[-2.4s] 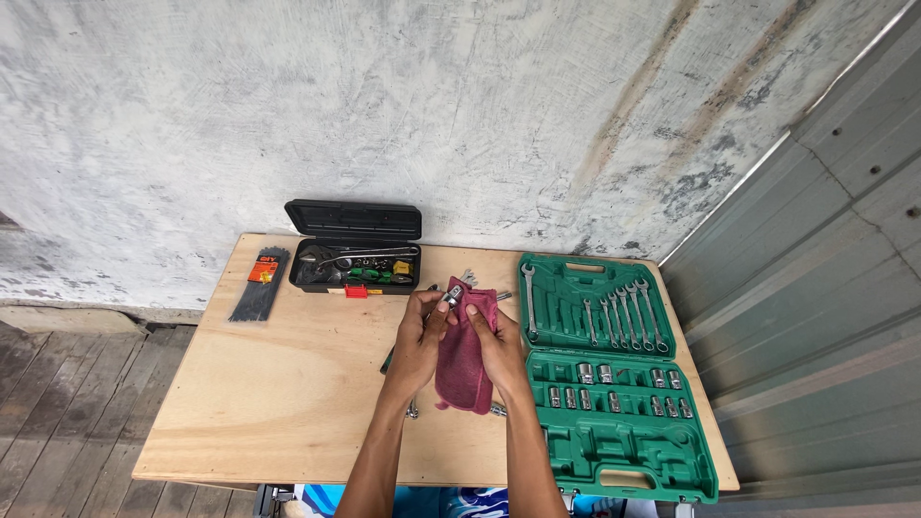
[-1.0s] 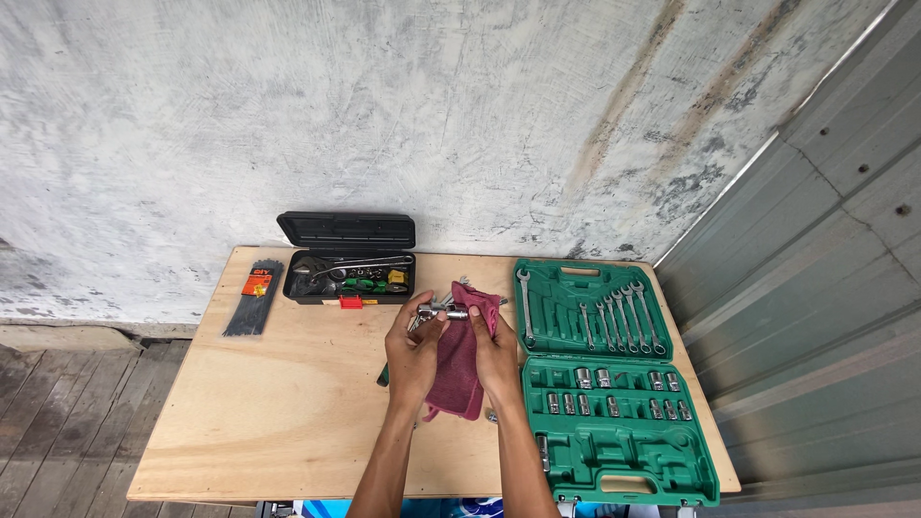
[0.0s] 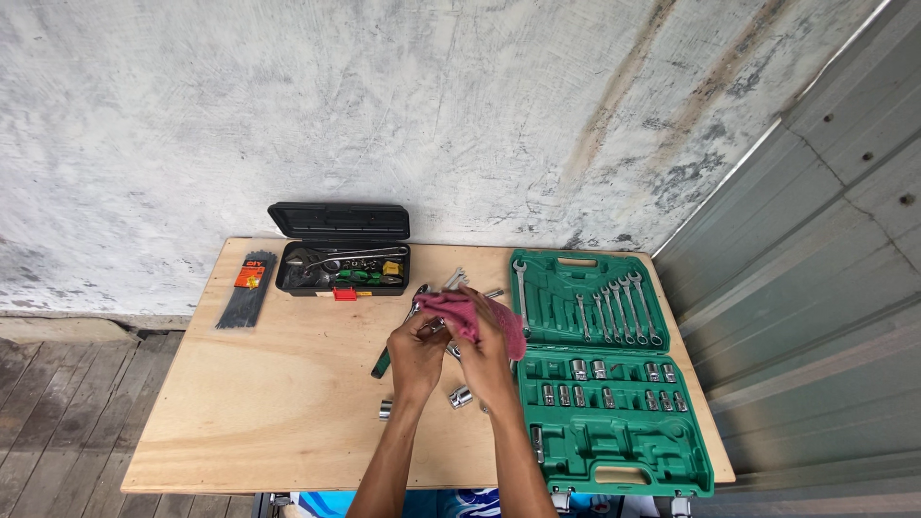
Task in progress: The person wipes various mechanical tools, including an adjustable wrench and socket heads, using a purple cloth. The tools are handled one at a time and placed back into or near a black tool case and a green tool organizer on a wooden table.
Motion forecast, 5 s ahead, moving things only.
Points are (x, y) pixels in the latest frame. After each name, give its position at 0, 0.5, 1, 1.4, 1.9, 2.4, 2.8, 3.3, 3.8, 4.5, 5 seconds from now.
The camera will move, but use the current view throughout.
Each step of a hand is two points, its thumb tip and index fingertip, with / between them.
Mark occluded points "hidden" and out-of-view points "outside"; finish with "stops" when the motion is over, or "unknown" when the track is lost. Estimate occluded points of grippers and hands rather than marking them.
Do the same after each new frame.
purple cloth: (468, 314) (465, 315) (468, 315) (460, 316) (447, 320) (440, 322) (451, 346) (457, 353) (469, 336) (478, 340) (518, 329)
chrome universal joint socket: (433, 327) (437, 323) (440, 326) (433, 326) (420, 327) (406, 327) (424, 307) (436, 319) (442, 313) (448, 315) (465, 303)
left hand: (452, 325)/(449, 305) (456, 322)/(454, 305) (459, 321)/(456, 302) (454, 322)/(452, 306) (442, 322)/(440, 308) (430, 323)/(428, 301) (429, 316)/(422, 300) (445, 332)/(443, 312) (449, 322)/(443, 302) (460, 325)/(454, 303) (468, 306)/(468, 295)
right hand: (452, 319)/(452, 294) (452, 320)/(446, 299) (459, 319)/(455, 297) (454, 321)/(452, 290) (445, 327)/(441, 298) (428, 329)/(423, 300) (459, 303)/(453, 307) (459, 308)/(458, 309) (467, 311)/(468, 305) (476, 314)/(476, 306) (520, 307)/(518, 305)

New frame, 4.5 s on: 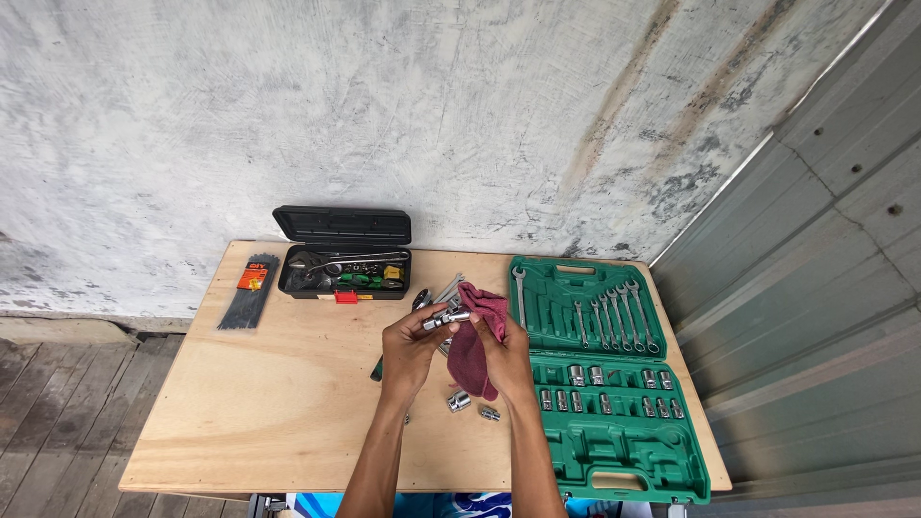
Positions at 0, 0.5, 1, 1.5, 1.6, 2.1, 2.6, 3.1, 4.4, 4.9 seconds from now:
purple cloth: (473, 342) (513, 331) (479, 321) (474, 348) (472, 346) (459, 346) (464, 337) (465, 364) (455, 315) (448, 325)
chrome universal joint socket: (445, 318) (461, 306) (450, 306) (443, 308) (444, 311) (442, 312) (433, 308) (454, 319) hidden hidden
left hand: (456, 327)/(450, 306) (464, 309)/(464, 298) (453, 308)/(454, 299) (443, 309)/(442, 296) (445, 312)/(446, 299) (446, 313)/(446, 301) (432, 307)/(432, 296) (463, 331)/(466, 308) (446, 328)/(448, 315) (441, 332)/(435, 297)
right hand: (472, 317)/(472, 309) (514, 309)/(513, 308) (479, 312)/(479, 300) (493, 307)/(489, 312) (498, 302)/(493, 309) (464, 314)/(466, 303) (472, 313)/(476, 311) (479, 311)/(474, 313) (429, 331)/(435, 302) (435, 331)/(442, 298)

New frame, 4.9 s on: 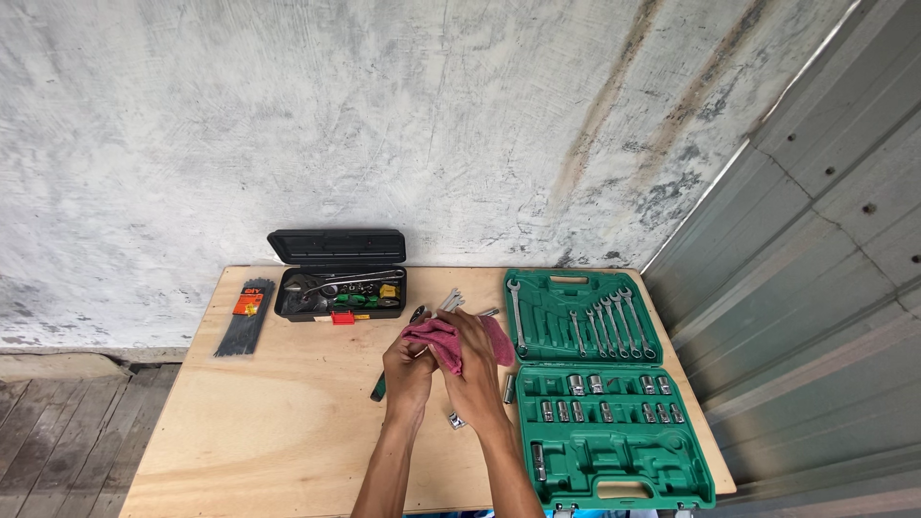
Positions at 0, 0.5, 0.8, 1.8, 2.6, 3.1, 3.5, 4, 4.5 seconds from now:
purple cloth: (446, 341) (449, 343) (467, 337) (466, 324) (455, 340) (463, 341) (455, 351) (461, 324) (465, 343)
left hand: (439, 348)/(432, 313) (446, 350)/(447, 330) (438, 336)/(424, 309) (447, 335)/(449, 337) (429, 328)/(435, 331) (445, 330)/(434, 324) (427, 322)/(424, 306) (451, 343)/(454, 323) (440, 344)/(444, 322)
right hand: (434, 348)/(440, 315) (438, 348)/(442, 327) (461, 328)/(466, 318) (459, 323)/(456, 314) (456, 332)/(452, 328) (457, 336)/(460, 329) (456, 332)/(450, 324) (452, 323)/(447, 325) (466, 326)/(469, 325)

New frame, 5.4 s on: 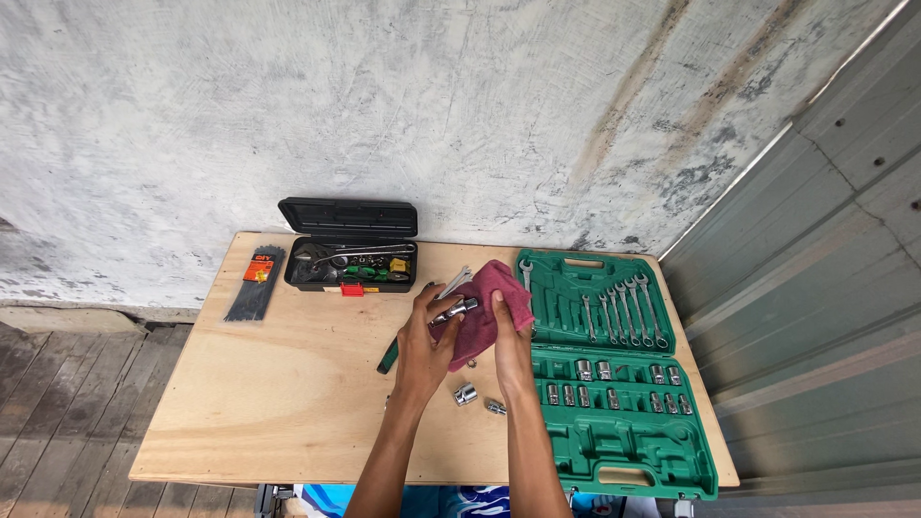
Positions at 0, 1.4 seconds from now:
chrome universal joint socket: (456, 309) (448, 329)
left hand: (459, 318)/(439, 285) (447, 313)/(450, 305)
right hand: (497, 295)/(492, 286) (466, 307)/(463, 302)

